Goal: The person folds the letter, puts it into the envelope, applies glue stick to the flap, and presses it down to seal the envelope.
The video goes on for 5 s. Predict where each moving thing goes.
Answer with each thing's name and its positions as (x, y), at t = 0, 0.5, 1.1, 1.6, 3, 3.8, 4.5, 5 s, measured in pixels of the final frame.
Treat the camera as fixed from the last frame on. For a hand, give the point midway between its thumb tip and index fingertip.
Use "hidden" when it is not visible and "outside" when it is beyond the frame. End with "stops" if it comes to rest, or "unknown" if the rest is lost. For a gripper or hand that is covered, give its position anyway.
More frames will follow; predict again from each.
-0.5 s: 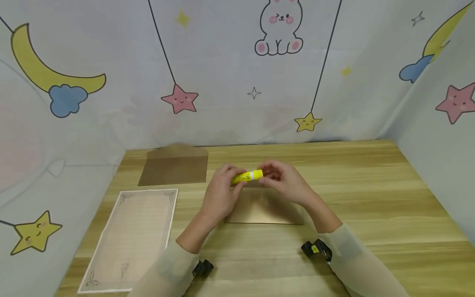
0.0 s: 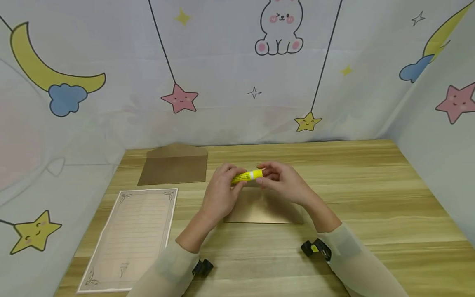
yellow glue stick: (243, 177) (244, 178) (244, 179) (246, 180) (247, 175) (277, 172) (327, 165) (339, 171)
yellow glue stick cap: (258, 174) (257, 175) (257, 176) (257, 177) (238, 167) (267, 163) (318, 158) (330, 164)
left hand: (242, 178) (243, 178) (244, 178) (245, 181) (242, 175) (241, 172) (230, 176) unknown
right hand: (253, 175) (252, 177) (252, 177) (253, 178) (244, 178) (271, 174) (319, 168) (333, 173)

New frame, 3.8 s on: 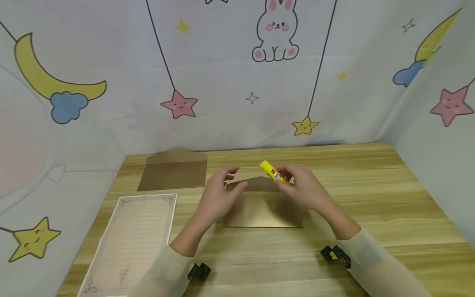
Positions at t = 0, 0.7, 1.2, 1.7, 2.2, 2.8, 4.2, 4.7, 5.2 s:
yellow glue stick: (275, 174) (325, 167) (336, 173) (337, 175) stops
yellow glue stick cap: (266, 166) (316, 161) (328, 166) stops
left hand: (240, 176) (230, 179) unknown
right hand: (270, 177) (318, 170) (331, 175) (332, 177) (331, 171) (302, 172) (279, 182) (280, 188) (280, 191)

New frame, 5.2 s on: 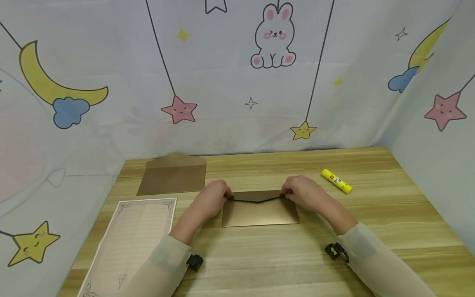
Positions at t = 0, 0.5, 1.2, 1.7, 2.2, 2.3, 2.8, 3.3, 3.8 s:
left hand: (226, 196) (231, 201) (245, 207) (245, 207) (253, 204) (259, 205) (249, 210) (239, 208) (239, 208)
right hand: (279, 195) (277, 197) (254, 205) (265, 204) (271, 202) (271, 202) (271, 202) (263, 204) (255, 207)

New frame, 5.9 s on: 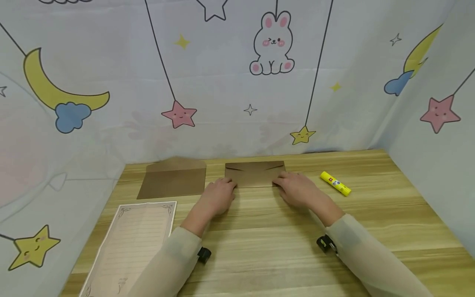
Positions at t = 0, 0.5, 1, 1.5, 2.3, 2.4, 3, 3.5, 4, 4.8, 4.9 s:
cream letter paper with ornate border: (134, 248) (134, 248) (134, 248) (134, 248) (134, 249) (134, 248) (133, 246) (134, 244) (145, 231) (216, 208) (224, 207)
left hand: (232, 188) (232, 188) (204, 186) (149, 199) (130, 219) (131, 218) (124, 211) (118, 205) (127, 193) (191, 177) (198, 176)

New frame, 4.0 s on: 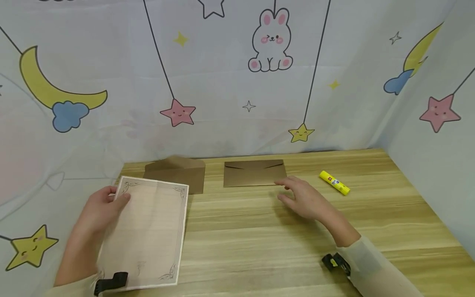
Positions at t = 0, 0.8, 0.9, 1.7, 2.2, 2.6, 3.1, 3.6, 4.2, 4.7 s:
cream letter paper with ornate border: (145, 229) (216, 205) (224, 204) (251, 194) (259, 188) (260, 185) (259, 187) (255, 182) (256, 192) (258, 199)
left hand: (126, 192) (190, 176) (198, 174) (222, 168) (226, 171) (232, 182) (232, 186) (227, 181) (227, 184) (226, 188)
right hand: (271, 188) (269, 181) (269, 180) (271, 178) (278, 174) (280, 172) (280, 169) (274, 176) stops

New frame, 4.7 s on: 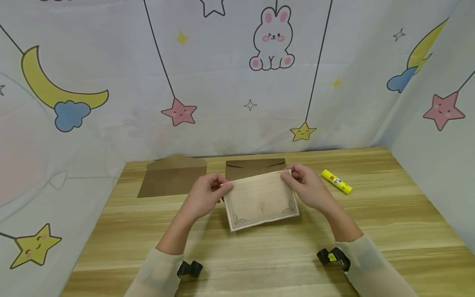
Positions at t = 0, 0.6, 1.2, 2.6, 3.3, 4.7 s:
cream letter paper with ornate border: (260, 199) (264, 220) (256, 204) (258, 197) (256, 195) (249, 194)
left hand: (228, 188) (243, 204) (238, 194) (233, 185) (235, 183) (240, 187)
right hand: (277, 175) (267, 187) (270, 178) (271, 178) (269, 180) (247, 186)

